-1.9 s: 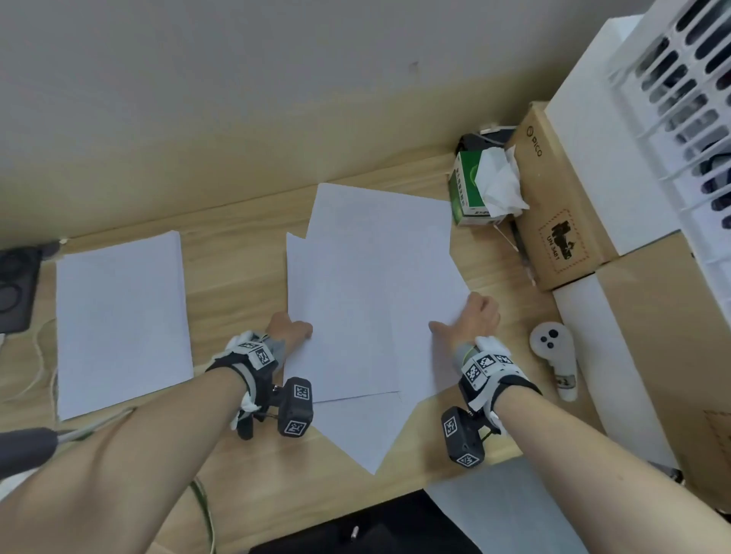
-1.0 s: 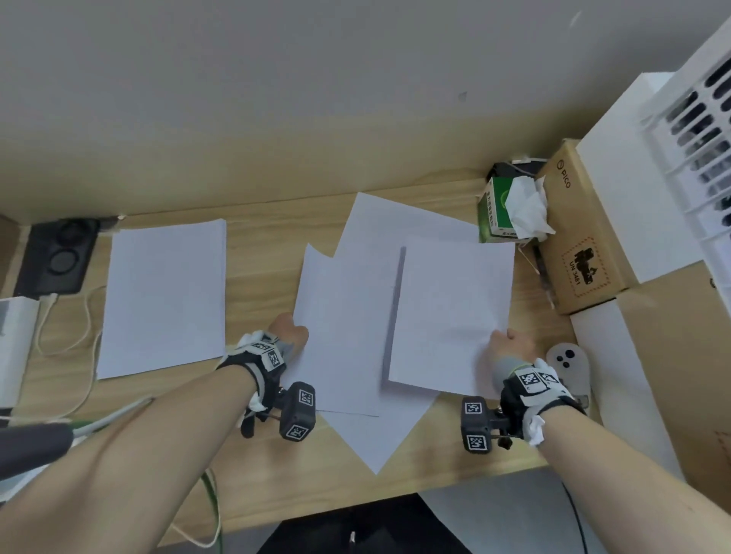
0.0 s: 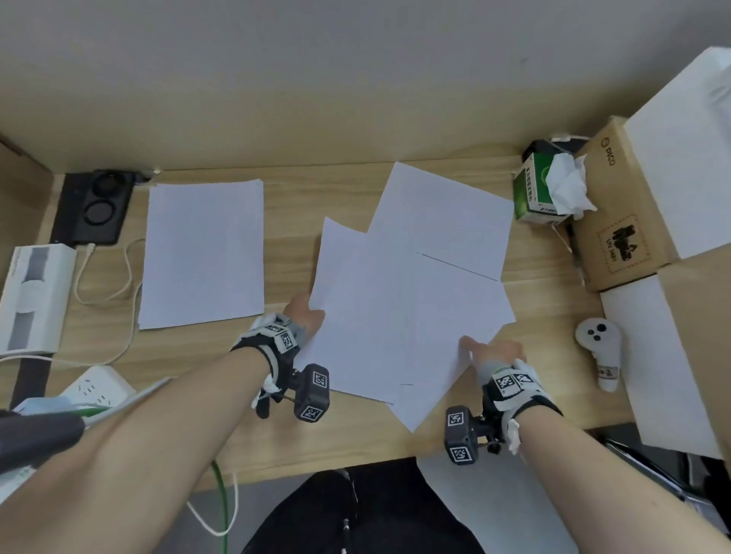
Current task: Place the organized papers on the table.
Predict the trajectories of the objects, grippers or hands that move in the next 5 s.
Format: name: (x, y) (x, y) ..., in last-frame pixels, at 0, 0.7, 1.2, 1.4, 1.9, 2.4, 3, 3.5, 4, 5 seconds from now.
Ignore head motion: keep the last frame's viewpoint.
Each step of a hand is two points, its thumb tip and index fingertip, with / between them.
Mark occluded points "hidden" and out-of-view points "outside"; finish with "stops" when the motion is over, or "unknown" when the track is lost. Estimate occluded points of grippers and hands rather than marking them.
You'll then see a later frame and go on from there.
loose bunch of white paper sheets: (356, 311) (341, 307) (321, 315) (341, 327) (338, 285) (354, 256) (360, 255) (366, 263) (344, 284) (346, 300)
white paper sheet: (434, 337) (471, 327) (364, 326) (340, 332) hidden hidden hidden hidden hidden hidden
white paper sheet: (442, 224) (442, 224) (442, 224) (442, 224) (442, 224) (443, 208) (433, 226) (445, 226) (455, 236) hidden
pair of white paper sheets: hidden (458, 290) (458, 290) (458, 290) (458, 290) (458, 290) (458, 290) (458, 290) (458, 290) (449, 304)
left hand: (313, 315)/(315, 315) (296, 304)/(295, 303) (288, 323)/(288, 319) (307, 306)/(309, 318) (310, 282)/(290, 282) (330, 248)/(320, 253) (340, 241)/(327, 254) (329, 258)/(328, 260) (305, 281)/(309, 284) (303, 309)/(306, 313)
right hand: (463, 343)/(497, 344) (535, 347)/(526, 343) (417, 324)/(411, 321) (394, 326)/(389, 328) (429, 271)/(423, 273) (454, 204)/(467, 194) (461, 212)/(479, 213) (499, 223)/(500, 232) (506, 257)/(503, 266) (464, 319)/(495, 319)

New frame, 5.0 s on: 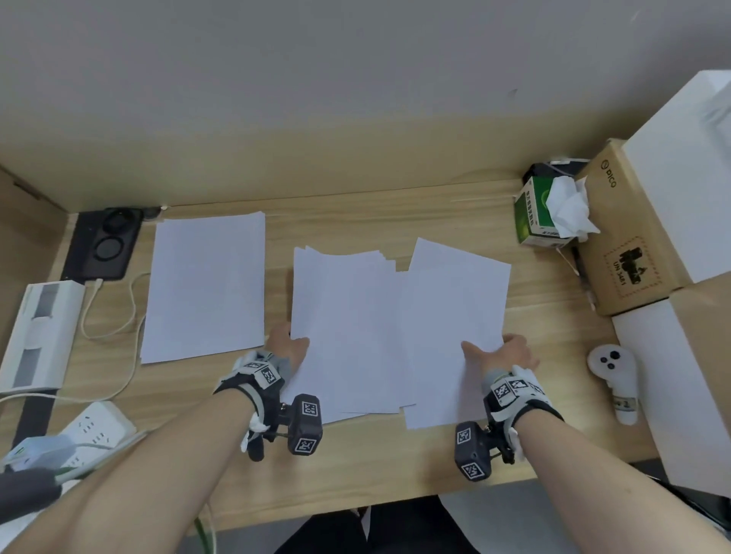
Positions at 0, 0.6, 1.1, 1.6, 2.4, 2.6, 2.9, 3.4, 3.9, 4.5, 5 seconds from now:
neat stack of white paper: (207, 287) (207, 287) (207, 287) (207, 287) (207, 287) (207, 287) (207, 287) (207, 287) (239, 291) (276, 295) (288, 298)
loose bunch of white paper sheets: (346, 331) (344, 336) (351, 347) (343, 243) (334, 227) (333, 232) (305, 257) (219, 287) (217, 281) (275, 292) (287, 295)
pair of white paper sheets: (452, 334) (489, 303) (354, 347) hidden hidden hidden hidden hidden hidden hidden hidden
left hand: (302, 341)/(305, 345) (290, 341)/(292, 340) (311, 324)/(315, 334) (307, 277)/(300, 267) (298, 239)/(291, 220) (298, 255)/(292, 242) (268, 254)/(268, 250) (159, 299)/(167, 285) (170, 292)/(166, 290) (235, 306)/(226, 303) (243, 301)/(232, 301)
right hand: (468, 349)/(501, 348) (532, 345)/(530, 349) (401, 347)/(407, 356) (379, 281)/(384, 269) (370, 221)/(375, 205) (367, 234)/(372, 216) (333, 232)/(344, 233) (260, 267)/(254, 263) (255, 270)/(263, 265) (313, 288)/(317, 283) (319, 286)/(326, 283)

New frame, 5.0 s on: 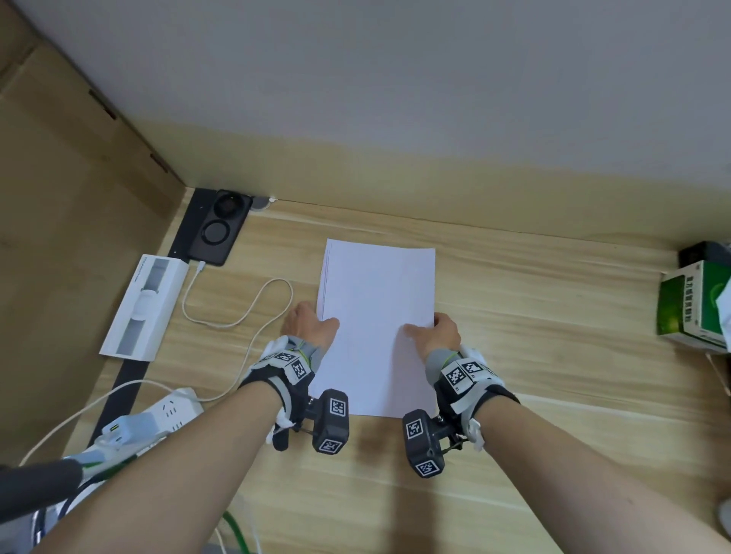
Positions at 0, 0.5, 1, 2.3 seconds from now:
neat stack of white paper: (375, 328) (410, 312) (453, 267) (434, 318)
loose bunch of white paper sheets: (377, 328) (422, 321) (489, 287) (458, 295)
left hand: (333, 325)/(320, 318) (379, 326)/(376, 310) (435, 289)/(437, 268) (416, 288)/(419, 285)
right hand: (413, 329)/(420, 324) (453, 334)/(461, 314) (525, 296)/(541, 272) (502, 281)/(496, 278)

